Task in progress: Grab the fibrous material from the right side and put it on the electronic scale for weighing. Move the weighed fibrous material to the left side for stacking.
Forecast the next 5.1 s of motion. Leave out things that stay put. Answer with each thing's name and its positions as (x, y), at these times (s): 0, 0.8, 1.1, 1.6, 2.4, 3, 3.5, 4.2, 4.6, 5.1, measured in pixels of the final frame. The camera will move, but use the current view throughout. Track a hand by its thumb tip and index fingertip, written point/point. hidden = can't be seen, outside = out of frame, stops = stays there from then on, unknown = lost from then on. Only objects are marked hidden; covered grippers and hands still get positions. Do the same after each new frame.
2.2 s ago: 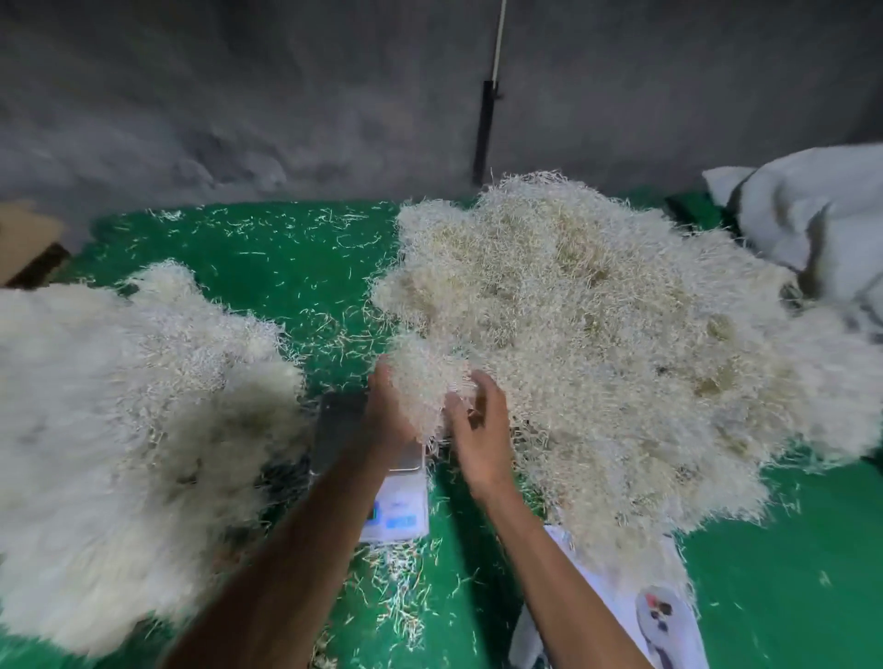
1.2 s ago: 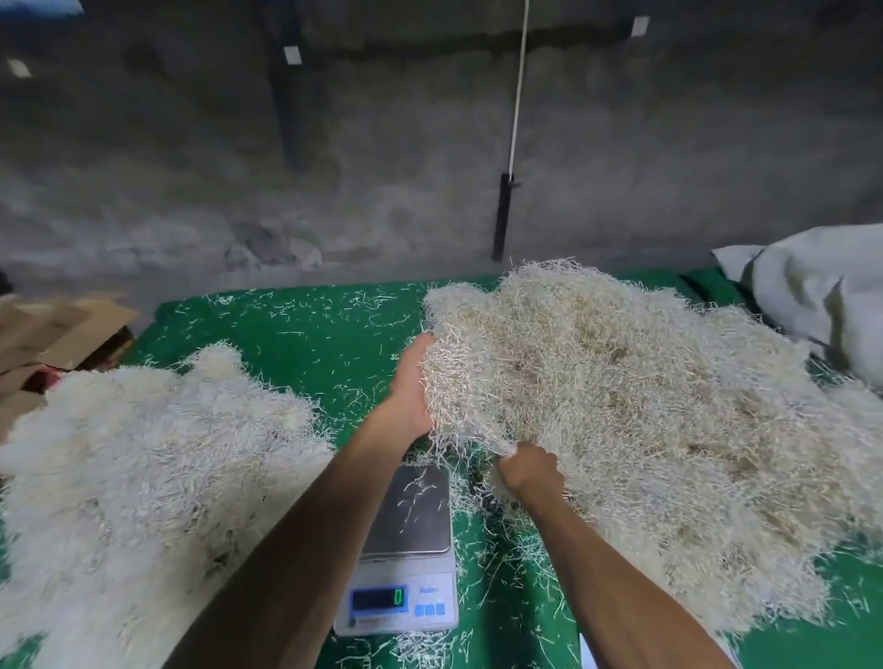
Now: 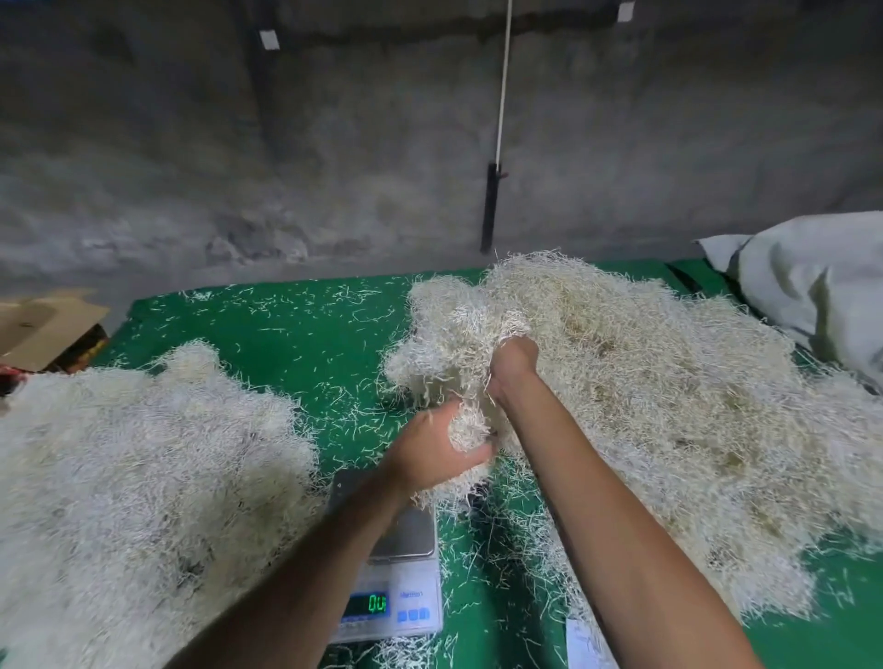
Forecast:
bunch of pale shredded fibers: (462, 393) (417, 406) (401, 410) (385, 498) (380, 498) (380, 498) (380, 498) (376, 447) (408, 403) (340, 364)
left hand: (496, 433)/(446, 395) (399, 342)/(383, 365) (358, 404)/(338, 404) (324, 508)/(317, 497) (323, 664)/(304, 625) (327, 665)/(307, 626) (322, 655)/(316, 618) (375, 459)/(368, 454) (384, 377)/(395, 395) (326, 344)/(329, 363)
right hand: (503, 342)/(500, 340) (432, 390)/(455, 367) (439, 392)/(442, 372) (440, 485)/(444, 484) (418, 645)/(453, 599) (421, 646)/(452, 599) (408, 646)/(452, 601) (371, 465)/(370, 477) (433, 369)/(459, 374) (511, 323)/(537, 328)

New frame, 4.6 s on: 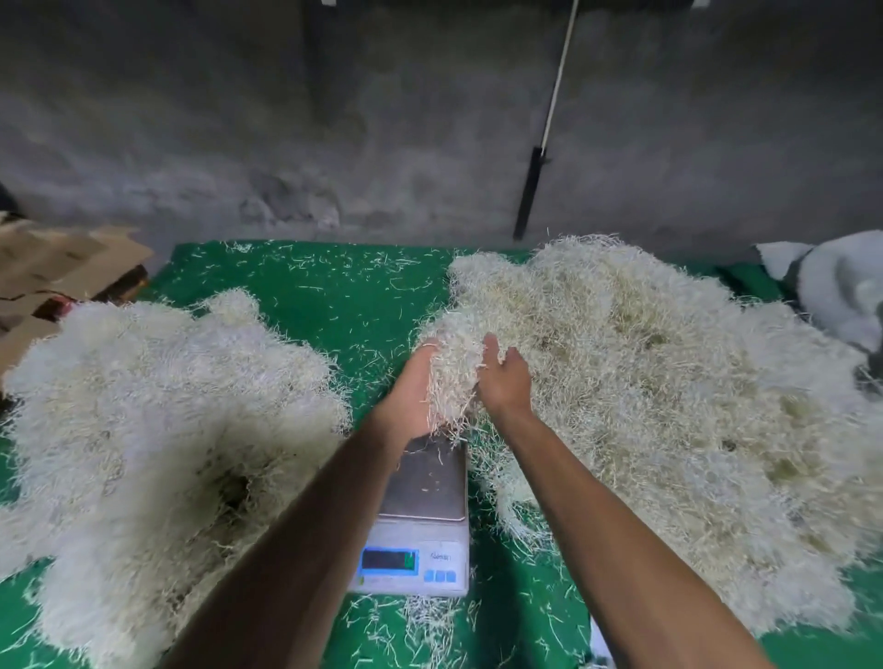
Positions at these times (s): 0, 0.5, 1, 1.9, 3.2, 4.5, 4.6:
bunch of pale shredded fibers: (454, 370) (393, 321) (353, 353) (398, 449) (401, 467) (430, 435) (405, 443)
left hand: (440, 338)/(444, 359) (389, 296)/(384, 318) (325, 345)/(335, 357) (383, 453)/(356, 465) (285, 617)/(329, 610) (425, 421)/(425, 426) (400, 422)/(406, 426)
right hand: (490, 336)/(511, 346) (575, 298)/(599, 308) (628, 349)/(621, 371) (444, 443)/(441, 425) (467, 619)/(475, 579) (503, 393)/(501, 402) (533, 394)/(528, 401)

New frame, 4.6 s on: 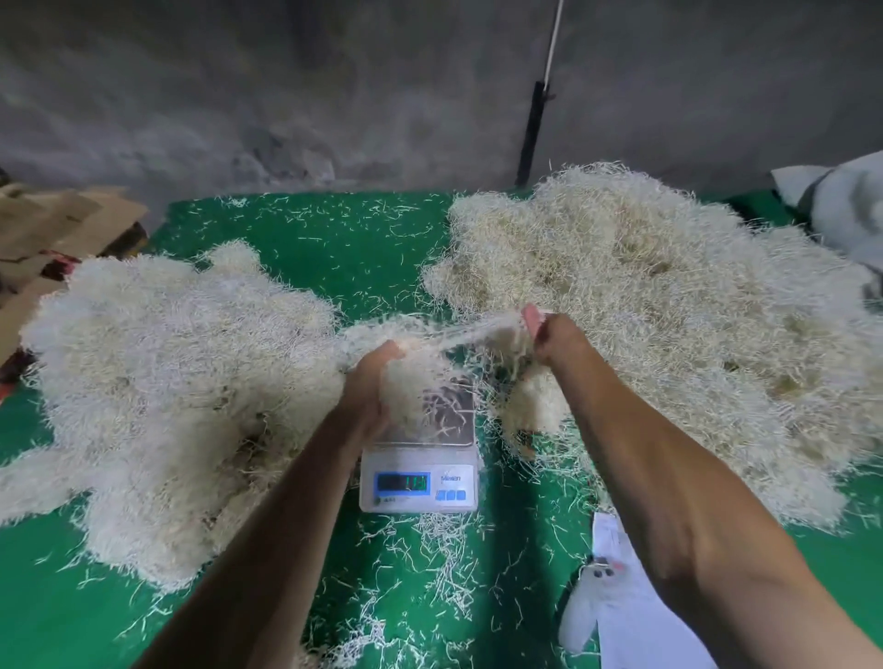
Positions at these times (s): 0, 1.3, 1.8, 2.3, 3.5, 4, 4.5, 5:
bunch of pale shredded fibers: (411, 375) (391, 366) (417, 352) (416, 364) (407, 398) (404, 383) (397, 404) (295, 442)
left hand: (404, 350)/(411, 357) (389, 341)/(394, 344) (427, 364)/(422, 352) (388, 371)/(378, 374) (344, 467)/(358, 468) (406, 401)/(420, 398) (421, 432)/(410, 416) (293, 429)/(309, 430)

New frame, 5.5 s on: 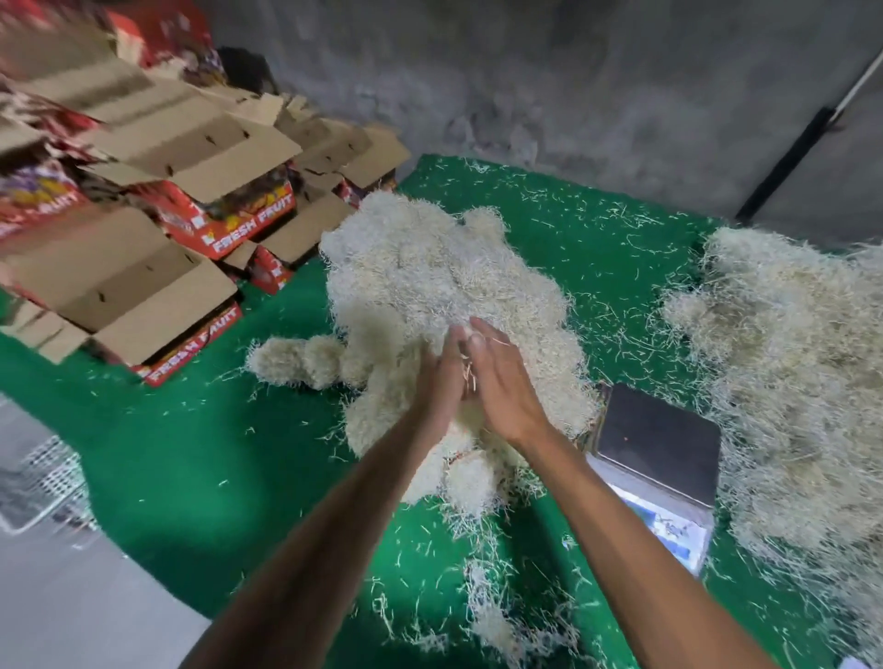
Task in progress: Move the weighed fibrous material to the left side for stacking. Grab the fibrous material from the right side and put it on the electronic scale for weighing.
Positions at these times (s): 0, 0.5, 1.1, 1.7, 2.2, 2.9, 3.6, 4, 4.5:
bunch of pale shredded fibers: (468, 364) (507, 348) hidden hidden hidden hidden hidden hidden hidden
bunch of pale shredded fibers: hidden hidden (801, 466) (813, 518) outside outside (765, 294) (791, 357) (715, 400)
left hand: (456, 328)/(463, 342) (520, 331)/(513, 326) (787, 469)/(779, 408) (770, 510)/(786, 502) outside/(875, 388) outside (744, 261)/(724, 265) (806, 300)/(773, 328) (692, 365)/(661, 367)
right hand: (480, 335)/(463, 339) (523, 355)/(512, 359) (791, 472)/(837, 446) (847, 519)/(847, 498) (870, 484)/outside outside outside outside/(862, 374) (779, 408)/(794, 384)

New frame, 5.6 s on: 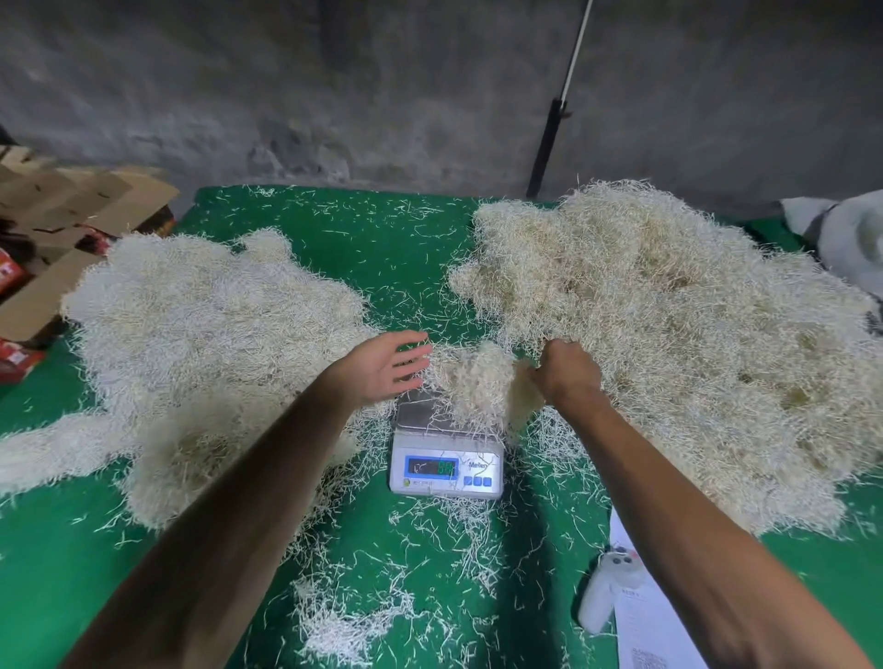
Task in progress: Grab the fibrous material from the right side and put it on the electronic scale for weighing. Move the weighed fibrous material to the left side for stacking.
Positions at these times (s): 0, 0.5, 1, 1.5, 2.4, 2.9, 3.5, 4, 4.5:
bunch of pale shredded fibers: (472, 383) (482, 380) (453, 394) (453, 394) (467, 389) (473, 402) (449, 390) (464, 397) (448, 402)
left hand: (427, 341)/(421, 340) (419, 348)/(422, 352) (403, 361)/(408, 365) (407, 364)/(410, 365) (504, 415)/(490, 350) (468, 409)/(469, 378) (448, 408)/(443, 384) (478, 400)/(459, 352) (440, 425)/(415, 375)
right hand: (535, 368)/(548, 370) (519, 405)/(523, 395) (485, 344)/(489, 341) (504, 351)/(511, 345) (525, 400)/(518, 365) (522, 392)/(533, 399) (650, 305)/(654, 307) (554, 364)/(555, 379) (503, 398)/(516, 385)

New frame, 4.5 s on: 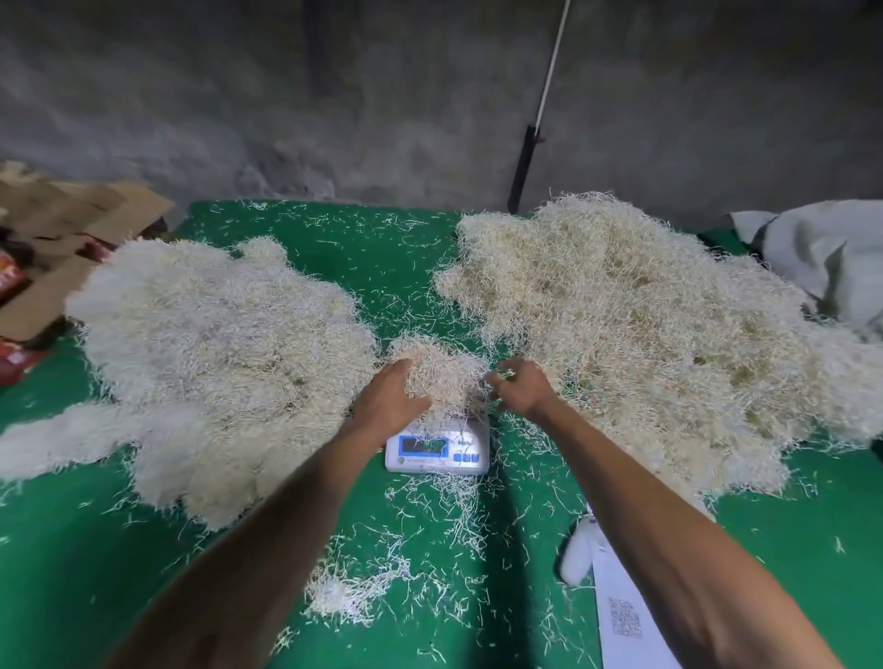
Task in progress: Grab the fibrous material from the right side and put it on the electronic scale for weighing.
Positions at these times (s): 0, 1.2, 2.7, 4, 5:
left hand: (432, 400)/(409, 358) (410, 348)/(420, 324) (411, 273)/(404, 271) (433, 341)/(435, 346) (481, 355)/(482, 357)
right hand: (488, 375)/(499, 366) (424, 350)/(432, 353) (430, 300)/(446, 278) (470, 359)/(485, 338) (504, 373)/(504, 366)

